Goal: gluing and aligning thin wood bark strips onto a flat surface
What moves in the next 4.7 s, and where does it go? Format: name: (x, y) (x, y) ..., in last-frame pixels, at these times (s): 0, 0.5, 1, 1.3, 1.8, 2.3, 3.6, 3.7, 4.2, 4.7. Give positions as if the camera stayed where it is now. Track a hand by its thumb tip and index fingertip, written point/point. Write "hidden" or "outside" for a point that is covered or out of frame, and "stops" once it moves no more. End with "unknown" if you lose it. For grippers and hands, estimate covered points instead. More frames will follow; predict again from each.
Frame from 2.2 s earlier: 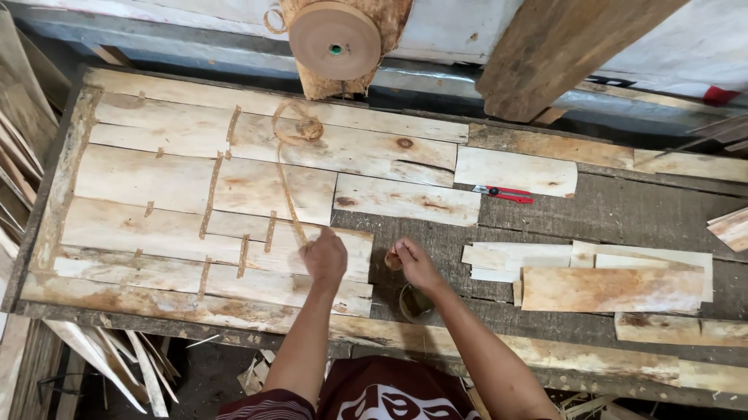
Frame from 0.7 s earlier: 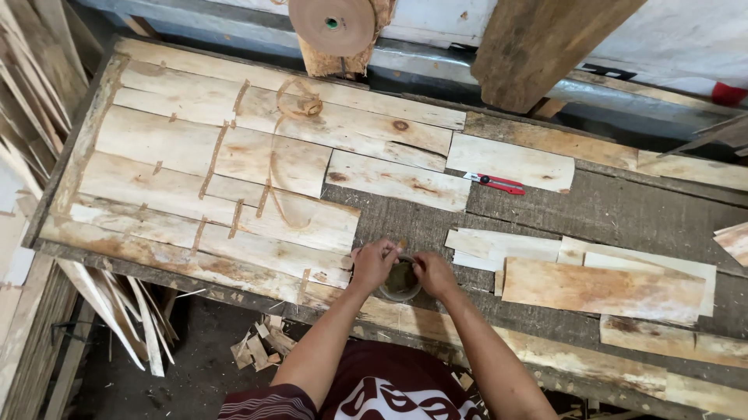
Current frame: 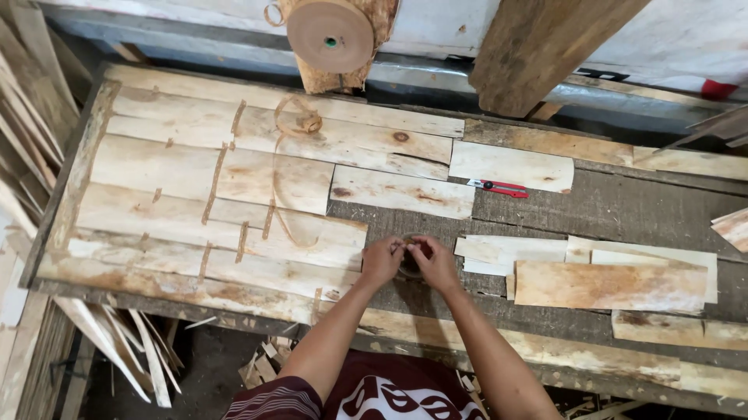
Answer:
short curled strip of brown paper tape: (408, 243) (414, 245) (416, 248) (415, 245) (416, 248) (415, 250) (410, 253) (408, 255) (402, 261) (401, 263)
left hand: (404, 246)/(403, 246) (402, 253)/(399, 254) (405, 254)/(399, 260) (407, 251)/(401, 253) (407, 252)/(398, 251) (401, 257)/(396, 254) (402, 264)/(396, 265) (400, 267)/(393, 268) (393, 274)/(385, 274) (391, 274)/(383, 276)
right hand: (412, 246)/(412, 240) (429, 238)/(434, 239) (428, 242)/(443, 240) (410, 246)/(435, 239) (412, 249)/(434, 238) (414, 249)/(435, 240) (412, 249)/(438, 245) (409, 251)/(438, 247) stops

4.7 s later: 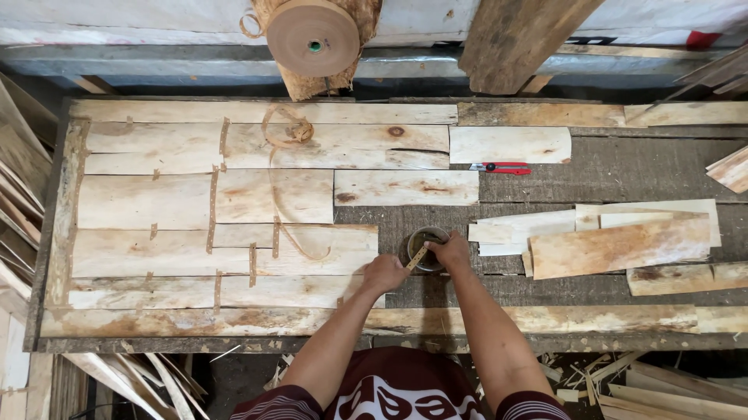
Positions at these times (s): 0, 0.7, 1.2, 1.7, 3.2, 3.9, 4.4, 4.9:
short curled strip of brown paper tape: (416, 259) (417, 251) (403, 248) (348, 231) (332, 228) (334, 226) stops
left hand: (409, 273)/(401, 276) (404, 262)/(397, 268) (391, 267)/(388, 271) (348, 248)/(337, 240) (326, 201)/(328, 180) (317, 201)/(325, 170) (323, 194)/(328, 163) (326, 203)/(330, 157)
right hand: (425, 244)/(445, 241) (435, 236)/(450, 228) (417, 226)/(423, 225) (366, 212)/(370, 207) (348, 199)/(353, 197) (352, 194)/(353, 187) (348, 190)/(350, 183) (348, 189)/(353, 189)

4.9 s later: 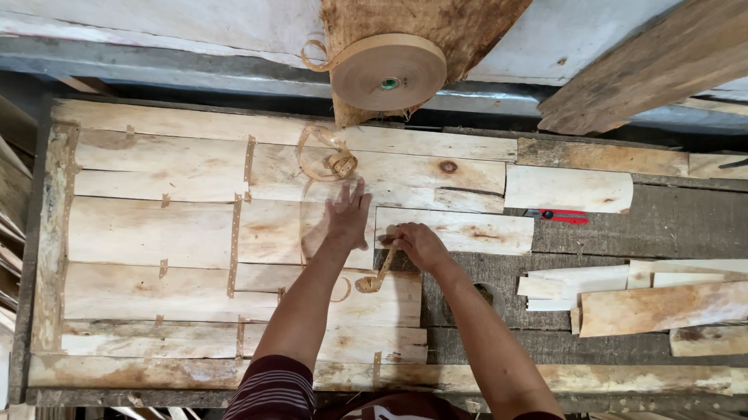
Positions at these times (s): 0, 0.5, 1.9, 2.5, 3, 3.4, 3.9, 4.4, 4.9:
short curled strip of brown paper tape: (376, 276) (378, 274) (374, 262) (373, 244) stops
left hand: (363, 249)/(369, 195) (364, 250)/(370, 181) (374, 226)/(372, 192) (366, 223)/(372, 193) (371, 220)/(371, 193) (379, 226)/(372, 193) (377, 226)/(371, 194) (372, 230)/(372, 195) (371, 230)/(372, 195)
right hand: (394, 241)/(399, 240) (394, 239)/(400, 239) (381, 226)/(384, 223) (377, 207)/(380, 203) (378, 203)/(380, 200) (378, 203)/(376, 196) stops

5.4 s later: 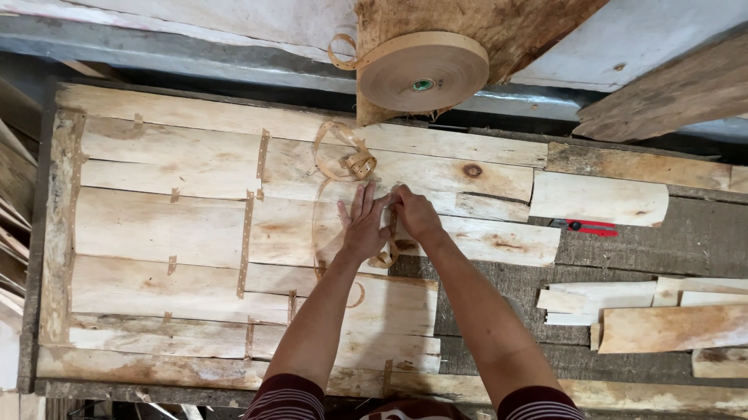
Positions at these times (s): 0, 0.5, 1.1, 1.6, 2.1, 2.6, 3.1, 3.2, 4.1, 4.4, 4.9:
right hand: (396, 205)/(398, 195) (403, 205)/(407, 202) (392, 209)/(407, 206) (389, 214)/(405, 205) (392, 218)/(402, 205) (396, 221)/(405, 212) (388, 230)/(404, 219) (387, 236)/(403, 217) (390, 228)/(404, 219) (402, 250)/(397, 237) (388, 269)/(387, 260)

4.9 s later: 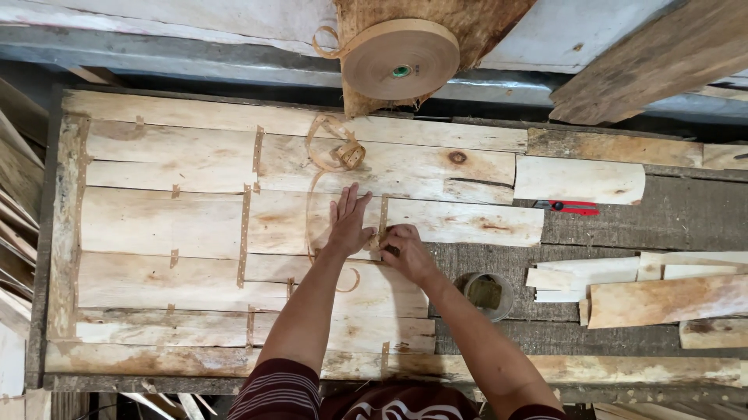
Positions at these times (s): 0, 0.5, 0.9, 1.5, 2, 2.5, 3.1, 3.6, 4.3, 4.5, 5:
left hand: (374, 232)/(369, 193) (376, 233)/(368, 194) (374, 234)/(368, 195) (371, 225)/(369, 194) (371, 224)/(369, 194) (372, 224)/(370, 200) (382, 249)/(377, 240) (383, 248)/(370, 255) (384, 256)/(378, 262) (382, 258)/(376, 253) (379, 255)/(375, 263)
right hand: (382, 256)/(382, 248) (397, 225)/(398, 221) (379, 220)/(393, 224) (382, 224)/(395, 216) (383, 233)/(394, 213) (382, 233)/(394, 212) (380, 233)/(394, 213) stops

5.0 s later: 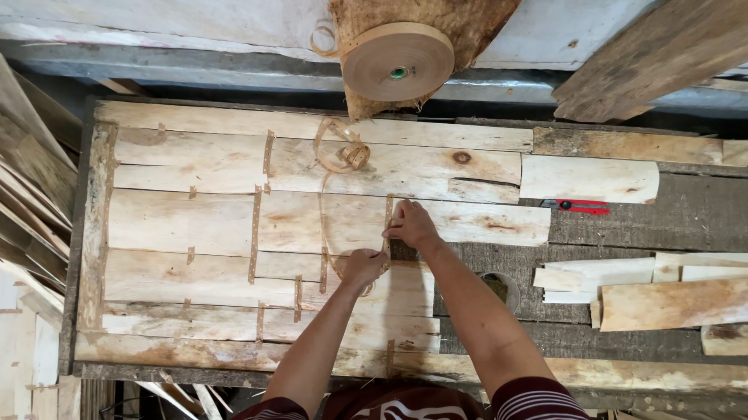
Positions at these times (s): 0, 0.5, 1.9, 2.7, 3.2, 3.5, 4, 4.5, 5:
short curled strip of brown paper tape: (386, 246) (390, 246) (385, 216) (388, 211) stops
left hand: (386, 255)/(383, 264) (394, 256)/(390, 256) (378, 211)/(376, 200) (377, 214)/(377, 207) (382, 214)/(378, 214) (386, 219)/(381, 221) stops
right hand: (384, 238)/(401, 216) (383, 236)/(402, 206) (384, 235)/(400, 217) (385, 194)/(395, 195) (396, 206)/(395, 194) (392, 208)/(394, 204) (395, 189)/(401, 186) stops

